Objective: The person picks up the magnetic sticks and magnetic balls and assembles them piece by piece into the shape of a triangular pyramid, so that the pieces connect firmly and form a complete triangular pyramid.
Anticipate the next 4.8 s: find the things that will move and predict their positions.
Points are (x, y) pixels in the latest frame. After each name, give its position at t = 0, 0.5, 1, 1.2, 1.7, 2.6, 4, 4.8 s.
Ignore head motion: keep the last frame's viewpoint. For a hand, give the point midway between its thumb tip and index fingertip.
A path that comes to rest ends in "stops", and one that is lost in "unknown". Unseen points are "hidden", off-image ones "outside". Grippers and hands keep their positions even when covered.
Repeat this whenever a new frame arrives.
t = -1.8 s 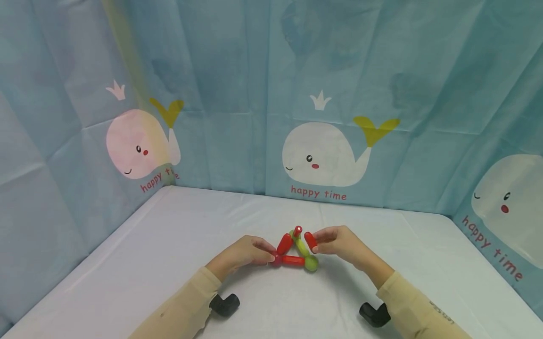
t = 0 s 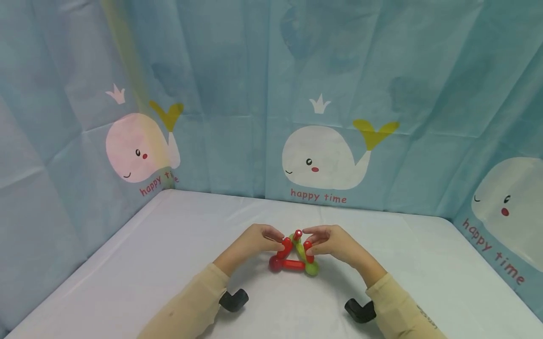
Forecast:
right hand: (299, 243) (299, 243) (296, 245) (295, 245) (295, 246) (295, 246) (294, 246) (303, 253)

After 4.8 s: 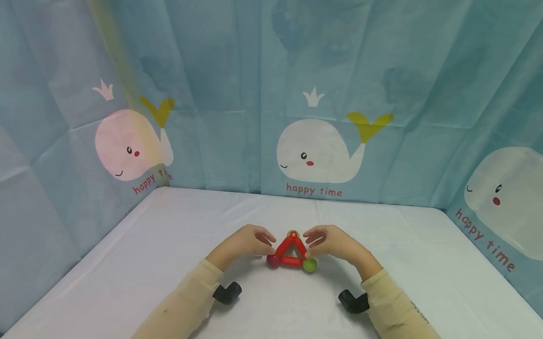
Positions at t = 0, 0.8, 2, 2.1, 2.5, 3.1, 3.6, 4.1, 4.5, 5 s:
red magnetic ball: (365, 257) (365, 257) (365, 257) (365, 258) (365, 258) (363, 260) (356, 255) (338, 244) (327, 238) (318, 234)
right hand: (299, 248) (311, 237) (362, 247) (362, 249) (362, 254) (360, 258) (352, 254) (333, 242) (322, 236) (313, 232)

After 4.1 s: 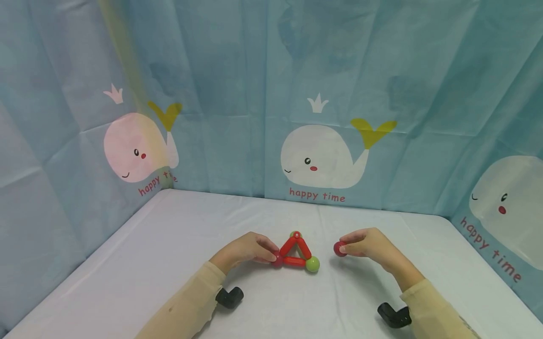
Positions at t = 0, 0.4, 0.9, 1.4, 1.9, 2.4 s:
red magnetic ball: (340, 249) (330, 242) (321, 239) (309, 232) (299, 230) hidden
right hand: (336, 247) (325, 240) (316, 236) (305, 228) (295, 227) unknown

